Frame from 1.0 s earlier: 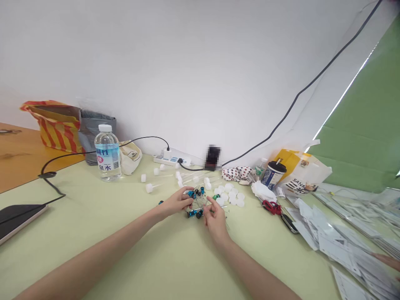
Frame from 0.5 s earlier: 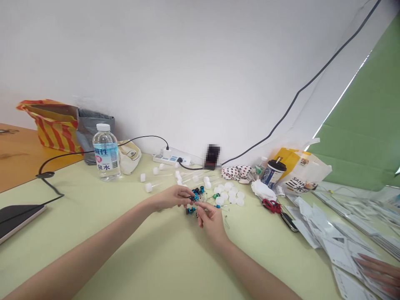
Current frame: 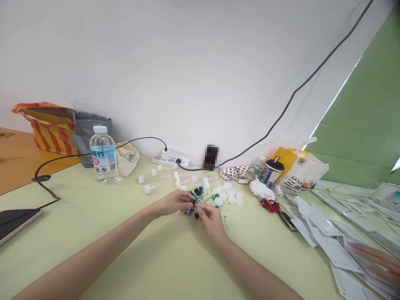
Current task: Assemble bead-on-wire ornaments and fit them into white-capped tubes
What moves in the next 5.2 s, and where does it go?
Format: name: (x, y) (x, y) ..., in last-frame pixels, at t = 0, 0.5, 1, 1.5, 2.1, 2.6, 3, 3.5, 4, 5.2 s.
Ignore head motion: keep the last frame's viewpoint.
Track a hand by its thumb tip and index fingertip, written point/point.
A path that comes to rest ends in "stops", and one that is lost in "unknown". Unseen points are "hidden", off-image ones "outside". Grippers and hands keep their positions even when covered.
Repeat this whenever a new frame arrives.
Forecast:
black bead-on-wire ornament: (193, 203) (194, 203) (194, 205) (190, 206) (190, 206) (189, 208) (182, 201) hidden hidden hidden
left hand: (196, 206)/(197, 204) (197, 210)/(196, 205) (197, 213)/(198, 206) (193, 215)/(196, 206) (192, 215)/(195, 207) (191, 217)/(195, 208) (184, 202)/(186, 207) (193, 200)/(187, 208) (191, 210)/(187, 209) (197, 206)/(190, 207)
right hand: (198, 208)/(193, 208) (198, 207)/(195, 211) (195, 211)/(201, 216) (194, 212)/(193, 218) (195, 214)/(193, 218) (191, 217)/(199, 219) (190, 216)/(190, 221) (192, 213)/(191, 215) (193, 211)/(192, 215) (198, 209)/(196, 213)

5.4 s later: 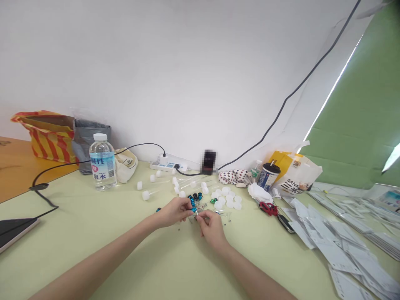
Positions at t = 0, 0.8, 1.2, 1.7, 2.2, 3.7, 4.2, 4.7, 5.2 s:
blue bead-on-wire ornament: (194, 207) (193, 210) (193, 215) (191, 215) (192, 215) (180, 216) stops
blue bead-on-wire ornament: hidden hidden hidden hidden hidden (180, 202) (188, 202) (191, 204) (193, 205)
left hand: (197, 212)/(189, 214) (195, 215)/(191, 212) (194, 220)/(191, 217) (191, 220)/(189, 217) (191, 220)/(189, 217) (180, 202)/(185, 203) (190, 198)/(191, 208) (193, 200)/(194, 211) (193, 204)/(193, 213)
right hand: (196, 215)/(197, 221) (195, 218)/(192, 218) (191, 223)/(198, 223) (191, 226)/(197, 223) (192, 221)/(199, 221) (191, 219)/(189, 224) (197, 212)/(193, 215) stops

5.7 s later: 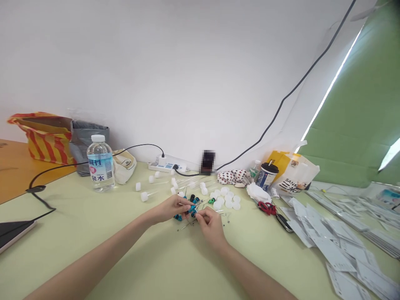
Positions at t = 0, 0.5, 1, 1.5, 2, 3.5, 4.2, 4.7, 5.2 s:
right hand: (197, 214)/(197, 219) (191, 224)/(200, 225) stops

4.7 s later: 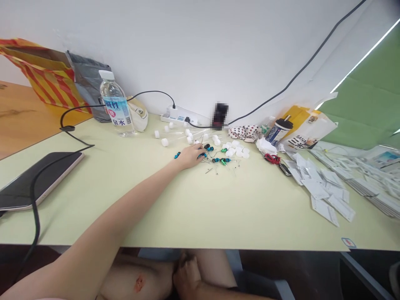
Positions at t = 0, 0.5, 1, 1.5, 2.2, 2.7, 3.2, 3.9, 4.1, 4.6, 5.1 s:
blue bead-on-wire ornament: hidden hidden (202, 148) (206, 147) (206, 150) (207, 150) (207, 152) stops
left hand: (204, 156)/(207, 153) (204, 156)/(207, 154) (202, 149)/(204, 149) (207, 146)/(209, 150) (211, 154)/(206, 151) (212, 154)/(205, 152) (210, 155)/(204, 155) (208, 157)/(208, 157) stops

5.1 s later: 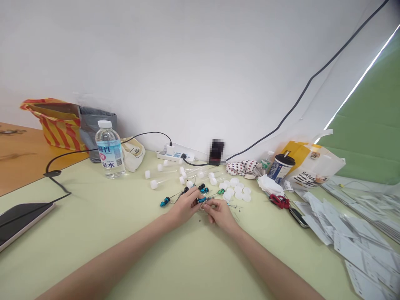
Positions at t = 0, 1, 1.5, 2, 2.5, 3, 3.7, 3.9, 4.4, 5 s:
blue bead-on-wire ornament: hidden hidden hidden hidden (190, 192) (198, 198) (198, 205) (197, 207) stops
left hand: (200, 202)/(202, 202) (200, 202)/(205, 200) (197, 200)/(201, 197) (196, 185)/(195, 185) (194, 181)/(193, 186) (201, 185)/(201, 190) (203, 193)/(201, 199) (203, 194)/(202, 200) (203, 206)/(204, 211) (199, 204)/(202, 207)
right hand: (204, 205)/(204, 210) (204, 204)/(208, 207) (206, 201)/(208, 209) (206, 201)/(204, 205) (205, 202)/(203, 206) (205, 203)/(203, 206) (208, 206)/(205, 212) (211, 207)/(207, 213) (208, 211)/(211, 214) (206, 210)/(201, 214)

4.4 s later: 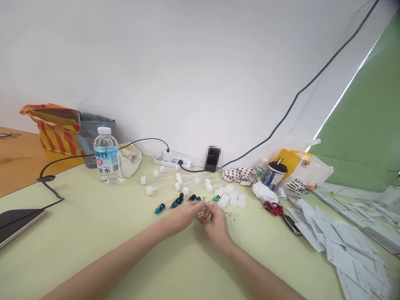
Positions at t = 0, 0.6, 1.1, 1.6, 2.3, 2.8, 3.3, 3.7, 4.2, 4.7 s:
black bead-on-wire ornament: hidden hidden hidden hidden (190, 196) (190, 196) (197, 200) (201, 203) (194, 197) (190, 199)
left hand: (198, 212)/(199, 218) (194, 210)/(197, 214) (199, 209)/(198, 216) (199, 205)/(196, 213) (184, 193)/(186, 192) (185, 199)/(184, 201) (191, 200)/(192, 203) (195, 204)/(197, 208) (195, 189)/(196, 194) (194, 194)/(197, 194)
right hand: (203, 218)/(206, 221) (201, 217)/(196, 221) (198, 219)/(201, 219) (200, 217)/(204, 220) (201, 215)/(200, 218) (199, 214)/(199, 220) (202, 207)/(199, 208) (203, 206)/(201, 210) (202, 207)/(198, 207) (205, 205)/(203, 206)

